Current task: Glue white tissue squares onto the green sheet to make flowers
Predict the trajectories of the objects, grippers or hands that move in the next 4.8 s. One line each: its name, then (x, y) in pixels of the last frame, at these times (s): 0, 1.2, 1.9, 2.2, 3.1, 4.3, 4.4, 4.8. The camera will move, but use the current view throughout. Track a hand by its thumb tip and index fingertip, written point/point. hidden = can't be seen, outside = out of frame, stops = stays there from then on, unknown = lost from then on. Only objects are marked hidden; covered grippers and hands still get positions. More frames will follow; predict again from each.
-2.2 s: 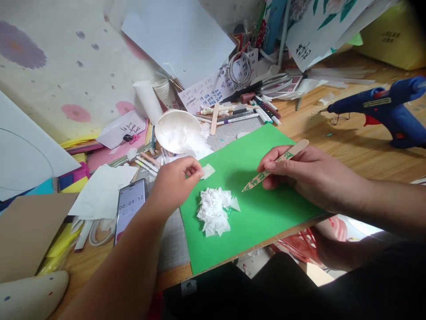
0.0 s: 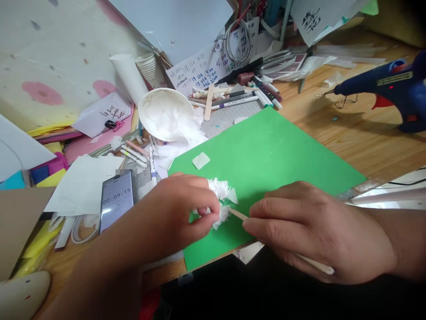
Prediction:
pointed wooden craft stick with green print: (278, 240) (290, 241) (279, 234) (293, 237) (296, 225) (282, 226) (282, 226) (321, 225)
white tissue square: (201, 161) (225, 202) (224, 205) (229, 205) (228, 201) (237, 207) (237, 198) (232, 199)
left hand: (211, 205)/(210, 217) (218, 204)/(217, 208) (222, 197)/(221, 198) (220, 206)/(223, 210) (214, 200)/(233, 202) (223, 199)/(232, 204) (223, 197)/(226, 201) (219, 196)/(220, 202)
right hand: (268, 241)/(254, 237) (281, 245)/(255, 242) (268, 240)/(250, 237) (279, 240)/(263, 244) (274, 225)/(259, 229) (273, 228)/(256, 236) (271, 228)/(257, 236) (290, 227)/(270, 233)

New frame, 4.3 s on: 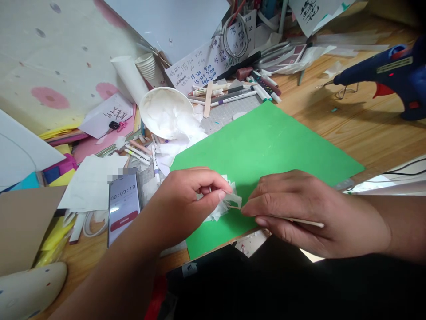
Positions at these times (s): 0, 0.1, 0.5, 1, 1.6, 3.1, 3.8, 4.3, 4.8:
pointed wooden craft stick with green print: (274, 216) (274, 216) (306, 212) (279, 208) (265, 225) (273, 195) (272, 186) (269, 189) (280, 167)
white tissue square: (232, 200) (232, 191) (228, 192) (228, 198) (224, 198) (225, 193) (225, 193) hidden hidden
left hand: (220, 193)/(229, 198) (221, 191)/(223, 195) (217, 190)/(217, 196) (215, 193)/(216, 199) (211, 206)/(220, 214) (216, 222)/(212, 225) (216, 224)/(213, 226) (192, 176)/(200, 176) (176, 146)/(174, 134)
right hand: (266, 218)/(249, 226) (265, 219)/(251, 226) (280, 216)/(259, 221) (263, 212)/(248, 215) (253, 227)/(243, 223) (259, 198)/(247, 207) (258, 189)/(248, 196) (257, 191)/(245, 197) (268, 171)/(256, 181)

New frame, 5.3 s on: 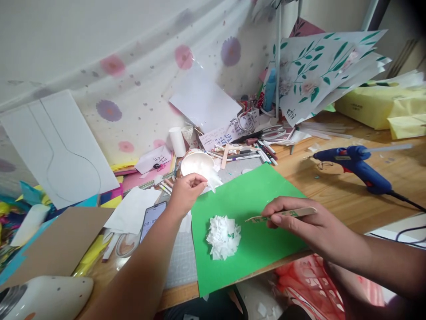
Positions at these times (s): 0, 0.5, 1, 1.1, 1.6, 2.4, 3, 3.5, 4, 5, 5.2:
pointed wooden craft stick with green print: (281, 215) (272, 207) (269, 208) (270, 207) (270, 217) (262, 236) (257, 230) (260, 234) (257, 232) (258, 233) (261, 229)
white tissue square: (212, 182) (220, 197) (218, 198) (217, 197) (228, 232) (232, 236) stops
left hand: (208, 182)/(207, 182) (219, 200)/(215, 198) (215, 202)/(219, 191) (215, 201)/(218, 194) (219, 222)/(234, 234) (219, 231)/(240, 242) (223, 232)/(228, 235) (224, 233)/(226, 234) (227, 235)/(227, 237) (220, 234)/(222, 241) (221, 236)/(228, 241)
right hand: (269, 215)/(264, 222) (262, 210)/(259, 215) (257, 209)/(256, 213) (258, 208)/(257, 212) (259, 219)/(256, 224) (254, 238)/(244, 246) (250, 233)/(242, 241) (251, 235)/(245, 242) (249, 233)/(242, 241) (252, 235)/(244, 241) (253, 232)/(245, 237)

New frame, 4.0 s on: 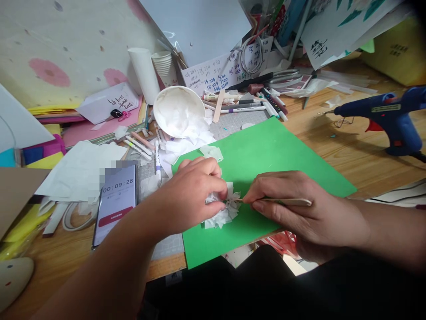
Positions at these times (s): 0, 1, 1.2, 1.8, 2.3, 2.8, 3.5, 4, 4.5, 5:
pointed wooden craft stick with green print: (273, 201) (277, 203) (290, 198) (278, 209) (277, 205) (279, 206) (277, 208) (277, 207) (283, 206) (270, 186)
white tissue square: (212, 153) (212, 153) (212, 153) (212, 153) (212, 153) (212, 153) (184, 151) (200, 168) (223, 191) (224, 200)
white tissue square: (224, 174) (224, 174) (224, 174) (224, 174) (220, 173) (213, 155) stops
left hand: (221, 202)/(222, 205) (213, 202)/(216, 209) (215, 204)/(224, 209) (214, 200)/(216, 206) (210, 179)/(216, 174) (173, 155)/(177, 155) (185, 152)/(188, 157) (189, 154)/(192, 159) (216, 195)/(217, 204) (222, 201)/(222, 213)
right hand: (260, 202)/(250, 212) (267, 205)/(254, 213) (273, 202)/(261, 210) (266, 211)/(249, 216) (268, 211)/(254, 217) (269, 211)/(254, 219) (267, 212)/(252, 218) (267, 211)/(252, 218) (273, 210)/(262, 216) (254, 188)/(247, 201)

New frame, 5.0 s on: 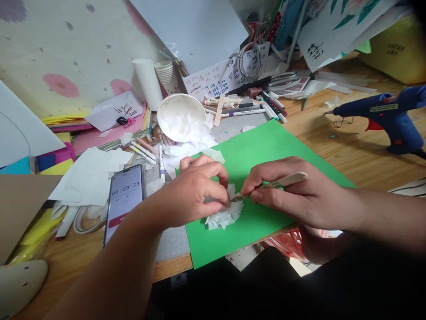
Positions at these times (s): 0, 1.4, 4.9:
pointed wooden craft stick with green print: (270, 187) (261, 190) (259, 198)
white tissue square: (226, 201) (214, 218) (210, 207)
left hand: (224, 203)/(225, 214) (202, 216)/(203, 224) (203, 204)/(199, 209)
right hand: (255, 189)/(248, 201) (251, 193)/(240, 200) (249, 202)/(238, 210)

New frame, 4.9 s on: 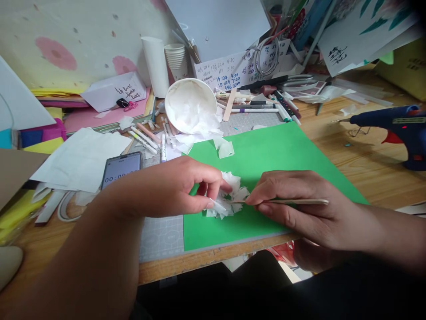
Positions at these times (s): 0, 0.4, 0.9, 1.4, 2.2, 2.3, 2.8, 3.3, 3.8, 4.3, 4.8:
pointed wooden craft stick with green print: (278, 202) (274, 184) (275, 178) (271, 179) (274, 176) (286, 173) (296, 184) (293, 182) (312, 176) (311, 182) (290, 186)
white tissue square: (220, 206) (221, 201) (229, 187) (226, 177) (228, 186) (229, 186) (230, 186) (235, 191) (235, 190) (236, 191) (236, 187)
left hand: (210, 201)/(205, 207) (212, 194)/(208, 198) (230, 186)/(222, 188) (226, 166)/(209, 184) (213, 192)/(203, 195) (212, 191)/(202, 193) (221, 185)/(218, 193) (226, 190)/(229, 197) (222, 193)/(227, 198) stops
right hand: (265, 205)/(252, 212) (259, 189)/(251, 192) (257, 181)/(252, 188) (256, 181)/(249, 186) (261, 179)/(255, 185) (268, 177)/(262, 184) (275, 189)/(265, 199) (273, 184)/(266, 196) (284, 182)/(276, 190) (278, 188)/(269, 197) (268, 189)/(257, 200)

